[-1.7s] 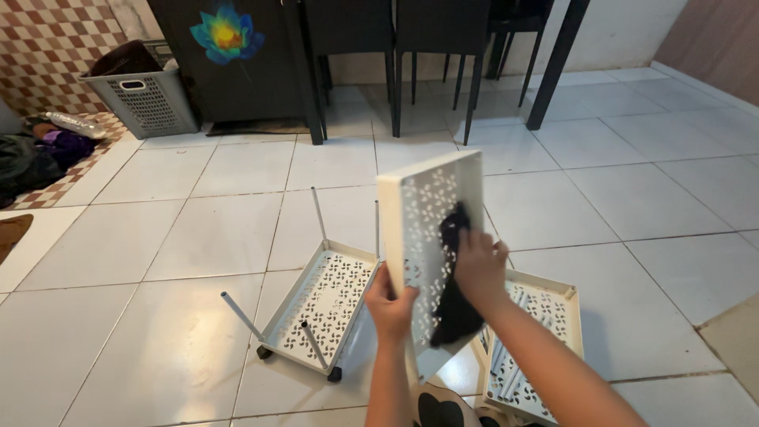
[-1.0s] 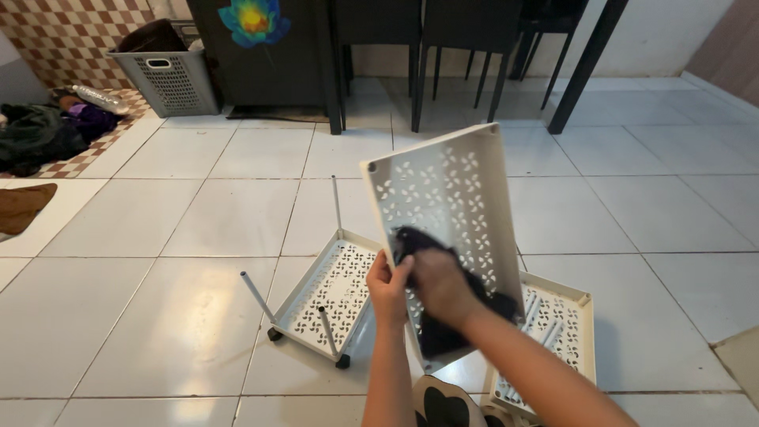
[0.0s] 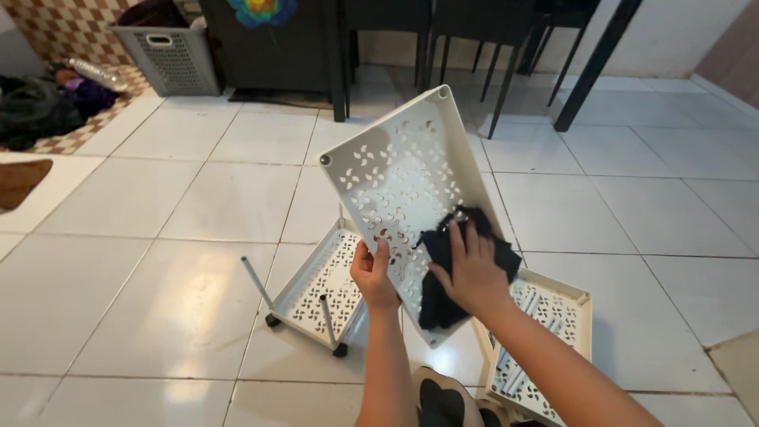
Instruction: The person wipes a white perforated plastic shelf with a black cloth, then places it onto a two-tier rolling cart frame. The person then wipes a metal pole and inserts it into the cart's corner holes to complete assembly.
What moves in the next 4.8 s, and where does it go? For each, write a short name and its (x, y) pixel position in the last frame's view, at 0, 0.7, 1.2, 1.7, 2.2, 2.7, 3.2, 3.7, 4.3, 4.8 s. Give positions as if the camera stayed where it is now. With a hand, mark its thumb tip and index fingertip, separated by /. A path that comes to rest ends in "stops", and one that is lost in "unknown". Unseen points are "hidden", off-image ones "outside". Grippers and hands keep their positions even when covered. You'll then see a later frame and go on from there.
white perforated plastic shelf: (417, 213) (503, 261) (457, 228) (428, 205) (372, 201) (410, 226) (445, 236) (406, 240) (441, 241) (455, 257)
black cloth: (460, 267) (474, 256) (460, 296) (458, 296) (491, 261) (516, 261) (526, 297) (479, 281) (498, 308) (495, 292)
left hand: (381, 241)/(382, 234) (445, 264)/(441, 247) (405, 248)/(403, 236) (393, 250)/(382, 235) (365, 237)/(358, 239) (369, 247)/(370, 236) (395, 245)/(366, 240) (411, 240)/(403, 229) (406, 265)/(403, 238) (431, 278)/(432, 252)
right hand: (432, 268)/(455, 224) (505, 204)/(513, 189) (422, 307)/(416, 293) (420, 317)/(411, 311) (514, 247)/(508, 237) (526, 212)/(519, 216) (497, 238)/(502, 229) (433, 286)/(433, 256) (501, 210)/(516, 190) (492, 213)/(495, 208)

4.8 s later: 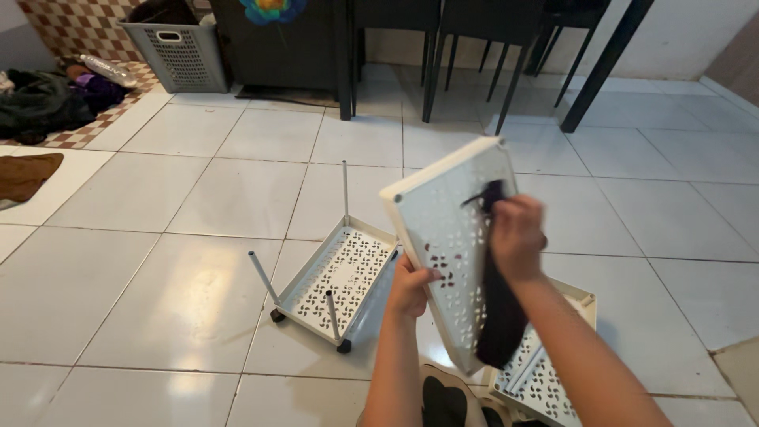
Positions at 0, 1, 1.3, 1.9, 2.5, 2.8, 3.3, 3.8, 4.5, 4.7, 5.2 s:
white perforated plastic shelf: (460, 255) (486, 285) (470, 288) (409, 230) (391, 211) (384, 145) (416, 129) (410, 160) (411, 195) (436, 197) (476, 189)
black cloth: (500, 291) (487, 303) (491, 287) (456, 300) (467, 304) (469, 332) (450, 355) stops
white wheeled cart base with poles: (338, 279) (338, 279) (338, 279) (338, 279) (338, 279) (338, 279) (338, 279) (338, 279) (364, 286) (367, 280) (374, 286)
left hand: (436, 276)/(437, 250) (452, 284)/(454, 257) (443, 284)/(445, 256) (382, 268)/(373, 239) (373, 253)/(361, 223) (365, 174)/(350, 153) (457, 204)/(438, 176) (239, 235)/(229, 233) (334, 265)/(341, 275) (357, 271)/(365, 287) (377, 272)/(390, 300)
right hand: (498, 212)/(502, 207) (456, 219)/(456, 209) (506, 190)/(509, 187) (411, 302)/(404, 274) (489, 262)/(488, 240) (449, 290)/(439, 274) (378, 244)/(383, 215) (422, 208)/(417, 181) (450, 205)/(436, 195) (475, 206)/(452, 203) (490, 205)/(466, 217)

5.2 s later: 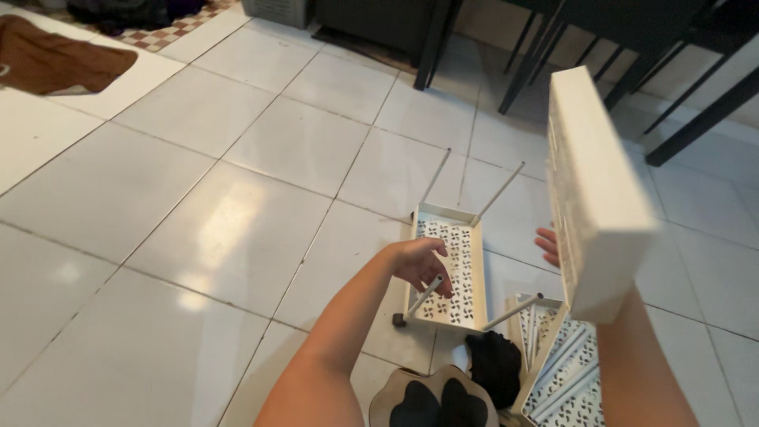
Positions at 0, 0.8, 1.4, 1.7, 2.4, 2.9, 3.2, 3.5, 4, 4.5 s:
white perforated plastic shelf: (589, 202) (578, 197) (503, 186) (499, 193) (495, 200) (496, 203) (492, 210) (488, 208) (495, 201) (490, 202)
left hand: (445, 255)/(450, 287) (560, 211)/(545, 202) (459, 221)/(464, 201) (461, 227)/(461, 208) (461, 229)/(460, 213) (455, 225)/(458, 215) (453, 231)/(456, 220) (450, 230)/(452, 221) (457, 233)/(460, 216) (451, 233)/(453, 218)
right hand: (604, 224)/(563, 228) (601, 236)/(599, 222) (600, 268)/(579, 261) (564, 282)/(553, 276) (564, 278)/(550, 273) (562, 293)/(542, 284) (560, 285)/(541, 283) (557, 280)/(541, 278) (564, 281)/(550, 276) (556, 283)/(540, 277)

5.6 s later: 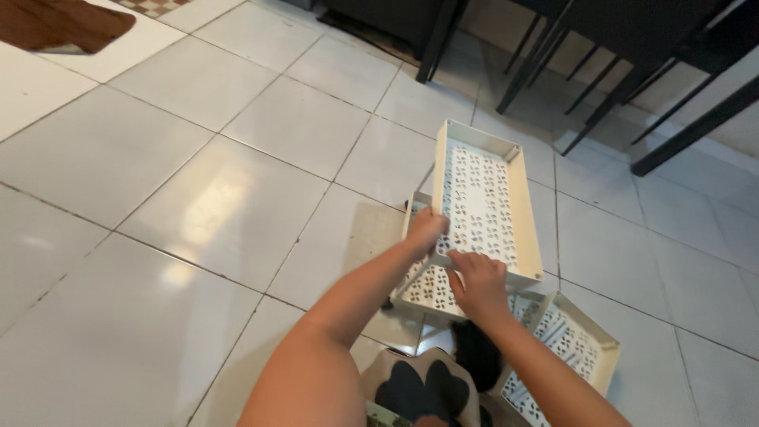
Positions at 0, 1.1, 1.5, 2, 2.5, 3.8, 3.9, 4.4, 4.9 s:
white perforated plastic shelf: (480, 206) (496, 225) (498, 225) (507, 239) (512, 240) (474, 219) (469, 214) (461, 206) (434, 177)
white wheeled cart base with poles: (434, 270) (440, 267) (438, 275) (446, 283) (450, 281) (434, 274) (438, 274) (436, 266) (424, 239)
left hand: (445, 227)/(447, 222) (413, 197)/(403, 163) (416, 203)/(416, 190) (407, 208)/(407, 204) (409, 181)/(411, 186) (461, 168)/(423, 144) (506, 208)/(483, 175) (506, 279)/(526, 228) (438, 219)/(450, 190)
right hand: (451, 275)/(451, 255) (466, 265)/(474, 216) (502, 270)/(497, 248) (447, 228)/(446, 219) (454, 231)/(446, 219) (573, 270)/(552, 265) (560, 267)/(537, 265) (553, 257)/(544, 249) (519, 241)/(514, 231)

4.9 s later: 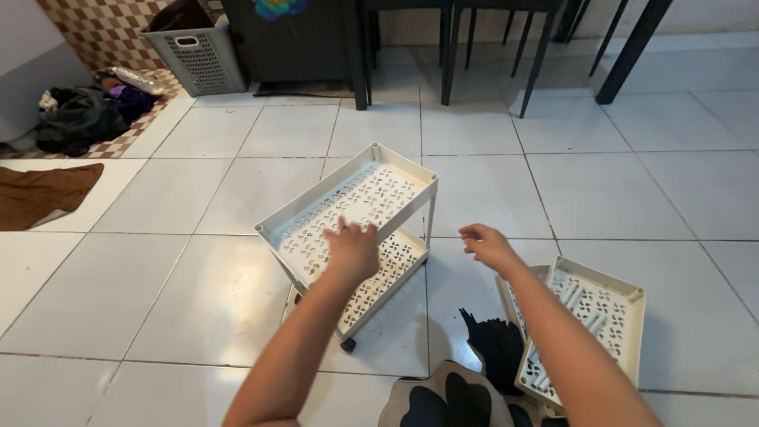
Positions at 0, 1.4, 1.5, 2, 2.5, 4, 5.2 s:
white perforated plastic shelf: (347, 219) (337, 228) (339, 230) (336, 230) (343, 228) (398, 216) (395, 197)
white wheeled cart base with poles: (368, 279) (360, 284) (359, 286) (355, 289) (358, 287) (391, 290) (379, 265)
left hand: (365, 257)/(370, 224) (424, 243)/(430, 218) (426, 241)/(431, 217) (421, 251)/(430, 219) (424, 247)/(424, 218) (330, 234)/(308, 230) (401, 262)/(413, 273)
right hand: (467, 242)/(461, 233) (429, 253)/(427, 252) (430, 254)/(427, 249) (432, 255)/(429, 254) (445, 225)/(438, 228) (389, 253)/(428, 245) (412, 259)/(400, 269)

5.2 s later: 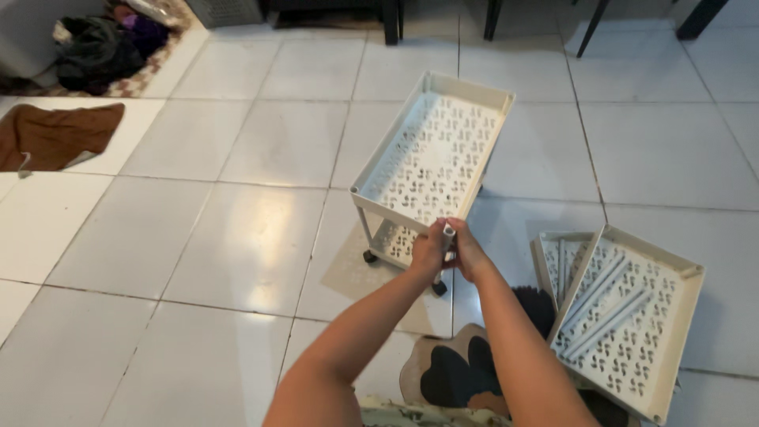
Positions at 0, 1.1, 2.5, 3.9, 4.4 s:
white perforated plastic shelf: (436, 152) (491, 127) (401, 176) (430, 200) (396, 225)
white wheeled cart base with poles: (415, 225) (463, 198) (395, 235) (408, 264) (382, 252)
left hand: (440, 223)/(451, 235) (433, 195)/(444, 202) (475, 223)/(479, 224) (370, 234)/(384, 241) (364, 262)/(365, 244)
right hand: (453, 222)/(437, 230) (517, 181)/(511, 189) (484, 222)/(466, 224) (423, 235)/(466, 235) (376, 260)/(393, 246)

